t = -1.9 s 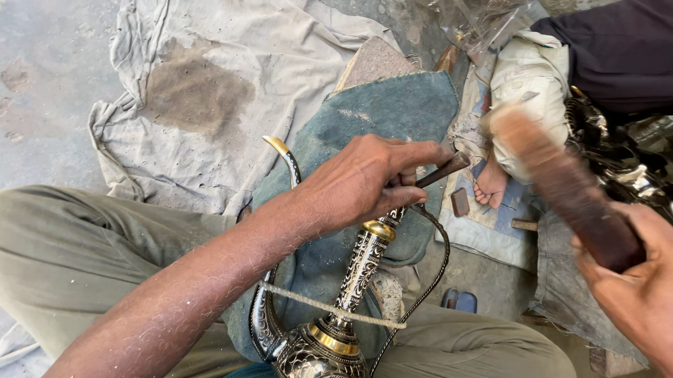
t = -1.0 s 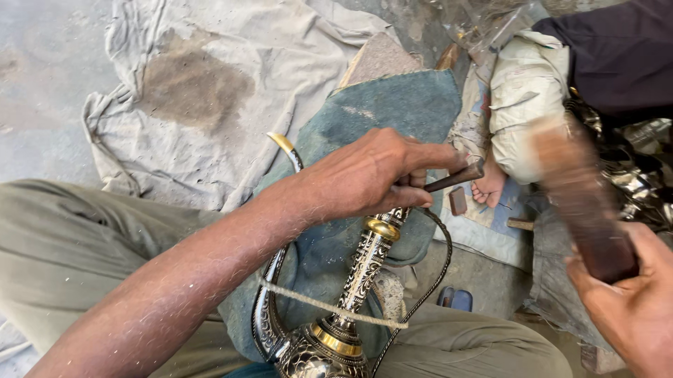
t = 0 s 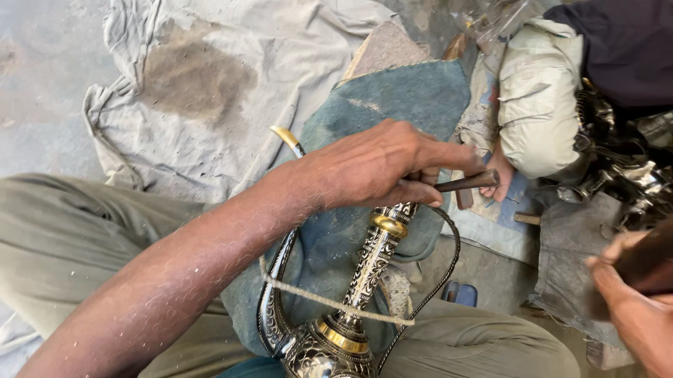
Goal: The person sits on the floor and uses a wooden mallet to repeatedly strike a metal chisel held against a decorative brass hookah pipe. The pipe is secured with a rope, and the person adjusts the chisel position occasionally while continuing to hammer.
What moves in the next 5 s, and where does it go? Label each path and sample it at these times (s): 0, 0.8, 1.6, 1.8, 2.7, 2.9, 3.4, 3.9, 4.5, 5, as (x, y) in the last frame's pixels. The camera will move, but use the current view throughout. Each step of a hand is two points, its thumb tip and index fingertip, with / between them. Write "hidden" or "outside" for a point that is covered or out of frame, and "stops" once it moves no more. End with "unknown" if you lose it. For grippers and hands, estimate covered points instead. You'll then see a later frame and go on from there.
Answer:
wooden mallet: (647, 262) (646, 213) hidden hidden (479, 242) (571, 260) (570, 282) (596, 293) (558, 299) (669, 362)
metal chisel: (461, 184) (467, 179) (443, 169) (348, 171) (411, 182) (442, 190) (447, 198) (450, 206) stops
left hand: (441, 206)/(487, 165) (439, 201)/(480, 160) (430, 193)/(463, 143) (355, 210)/(368, 168) (405, 211)/(412, 187) (429, 212)/(443, 185) (430, 220)/(471, 189) (425, 223)/(469, 198) (425, 226)/(464, 201) (428, 228)/(466, 204)
right hand: (591, 265)/(603, 255) (588, 272)/(602, 271) unknown

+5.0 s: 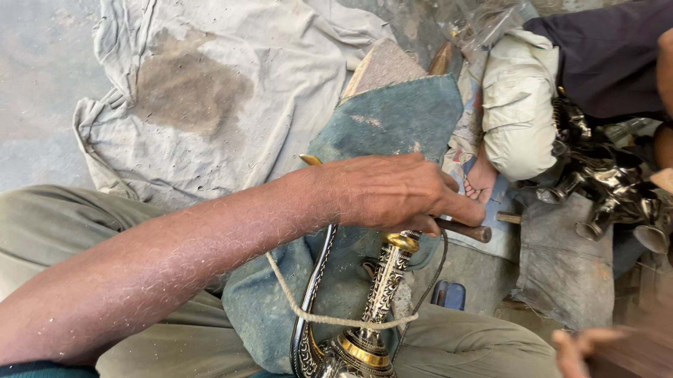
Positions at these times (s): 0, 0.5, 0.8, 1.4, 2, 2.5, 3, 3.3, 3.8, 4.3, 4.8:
wooden mallet: (641, 352) (657, 353) (669, 352) (657, 319) (621, 321) (641, 309) (642, 339) (545, 280) (620, 184) (577, 260) (565, 275)
metal chisel: (459, 228) (463, 229) (464, 230) (465, 231) (469, 232) (473, 221) (471, 227) (452, 179) (412, 160) (469, 206) (476, 210)
left hand: (437, 245)/(472, 222) (439, 242)/(478, 222) (438, 240)/(475, 222) (438, 242)/(486, 230) (447, 245)/(494, 234) (445, 239)/(502, 213) (448, 243)/(499, 220) (454, 203)/(474, 162) (427, 189)/(406, 167) (446, 225)/(489, 195) (452, 232)/(503, 196)
right hand: (558, 330)/(582, 333) (564, 331)/(586, 335) (574, 329)/(593, 319) (570, 331)/(593, 350) (564, 343)/(584, 353) (556, 335)/(578, 345) (554, 318)/(572, 317) (498, 309)/(507, 299) (549, 249)/(579, 224) (514, 303)/(544, 283) (534, 328)/(552, 302)

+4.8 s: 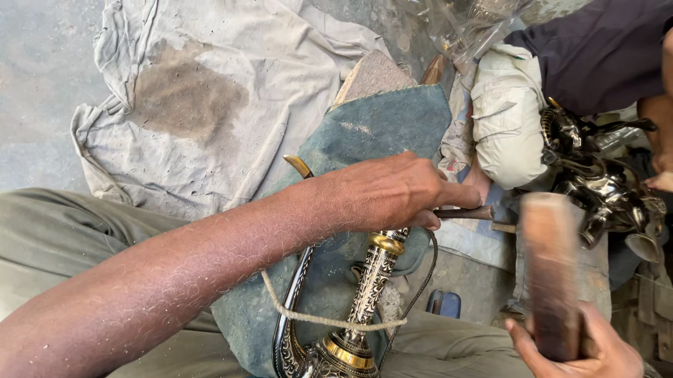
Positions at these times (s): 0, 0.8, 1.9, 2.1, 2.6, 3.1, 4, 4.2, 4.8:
wooden mallet: (553, 281) (610, 294) (540, 298) (616, 369) (629, 360) outside (605, 188) (549, 130) (562, 58)
metal chisel: (459, 213) (461, 220) (466, 229) (465, 227) (468, 231) (469, 232) (396, 164) (389, 162) (395, 158)
left hand: (436, 235)/(485, 199) (437, 238)/(489, 208) (435, 238)/(490, 224) (440, 241)/(492, 224) (440, 240)/(490, 233) (441, 244)/(499, 234) (406, 187)/(385, 162) (403, 186)/(381, 162) (407, 184)/(387, 155)
right hand: (524, 336)/(541, 309) (528, 335)/(547, 321) (531, 333)/(543, 334) (539, 321)/(550, 340) (544, 347)/(546, 330) (558, 333)/(564, 329) (535, 263)/(556, 242) (558, 202)/(566, 156) (562, 125)/(561, 101)

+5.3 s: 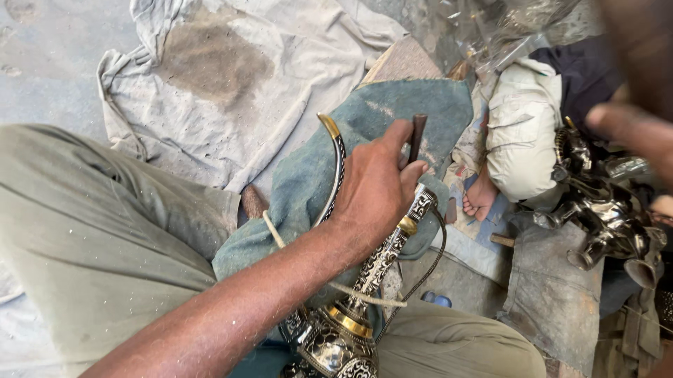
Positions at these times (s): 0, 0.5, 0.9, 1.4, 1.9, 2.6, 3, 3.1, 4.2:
wooden mallet: (641, 58) (622, 144) (551, 273) (536, 288) (491, 258) (500, 282) (487, 259) (477, 260) (445, 231)
metal chisel: (415, 141) (479, 151) (463, 205) (457, 214) (457, 185) (279, 201) (380, 176) (386, 177) hidden
left hand: (423, 166)/(409, 136) (471, 179)/(484, 140) (438, 217)/(486, 195) (439, 225)/(476, 205) (448, 212)/(471, 175) (295, 216)/(285, 201) (379, 203)/(372, 183) (389, 202)/(379, 185) (369, 211)/(376, 194)
right hand: (584, 113)/(592, 113) (565, 199)/(591, 167) (484, 286)/(508, 272) (485, 281)/(500, 269) (454, 272)/(468, 257) (472, 274)/(498, 264) (450, 273)/(465, 250) (444, 276)/(458, 248) (482, 271)/(501, 228)

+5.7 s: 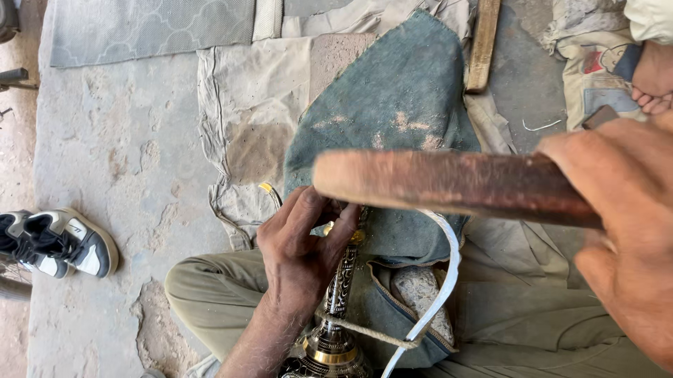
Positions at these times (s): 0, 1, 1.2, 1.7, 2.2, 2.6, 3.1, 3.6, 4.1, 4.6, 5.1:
wooden mallet: (463, 187) (480, 170) (458, 194) (491, 155) (635, 78) (641, 33) (414, 58) (449, 55) (434, 153) (396, 132) (375, 85)
metal chisel: hidden (332, 195) (350, 213) (345, 193) (320, 171) (325, 182) (326, 176) (327, 174) (332, 177) (330, 173) (331, 170)
left hand: (356, 203)/(337, 181) (360, 207)/(336, 187) (364, 213)/(348, 199) (364, 199)/(350, 175) (347, 191)/(331, 180) (354, 193)/(326, 176) (356, 188)/(332, 179) (355, 186)/(331, 176) (353, 183)/(331, 167) (354, 184)/(332, 169) (357, 186)/(336, 164)
right hand: (540, 204)/(518, 139) (582, 221)/(566, 156) (570, 236)/(546, 169) (590, 199)/(575, 143) (566, 154)/(586, 94) (554, 164)/(575, 117) (540, 156)/(557, 95) (560, 150)/(586, 86) (550, 185)/(543, 130) (506, 171)/(498, 114) (497, 161)/(472, 65)

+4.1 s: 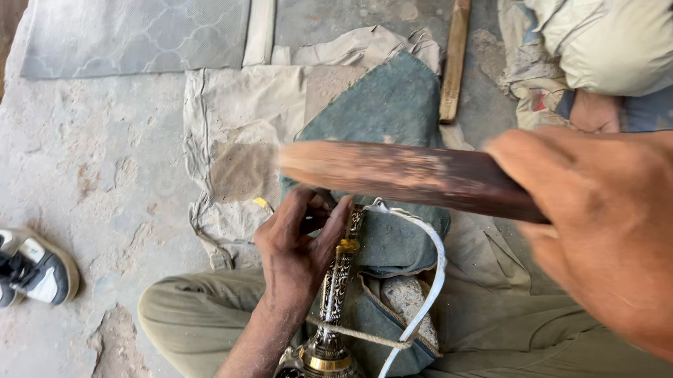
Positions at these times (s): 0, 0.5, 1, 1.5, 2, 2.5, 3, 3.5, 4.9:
wooden mallet: (421, 178) (390, 160) (374, 120) (529, 92) (618, 140) (402, 184) (471, 112) (526, 92) (576, 46)
metal chisel: (328, 197) (326, 194) (327, 192) (330, 193) (323, 199) (338, 203) (336, 190) (199, 278) (322, 190)
left hand: (347, 203)/(328, 189) (347, 205)/(328, 190) (351, 206)/(333, 186) (349, 204)/(331, 182) (350, 212)/(330, 202) (356, 209)/(338, 202) (357, 204)/(339, 199) (219, 281)/(205, 274) (349, 198)/(320, 198)
right hand: (515, 208)/(509, 164) (481, 196)/(474, 149) (474, 187)/(454, 109) (496, 191)/(459, 133) (525, 163)/(542, 132) (507, 229)/(495, 173) (478, 183)/(490, 144) (552, 166)/(571, 129) (524, 150)/(539, 90)

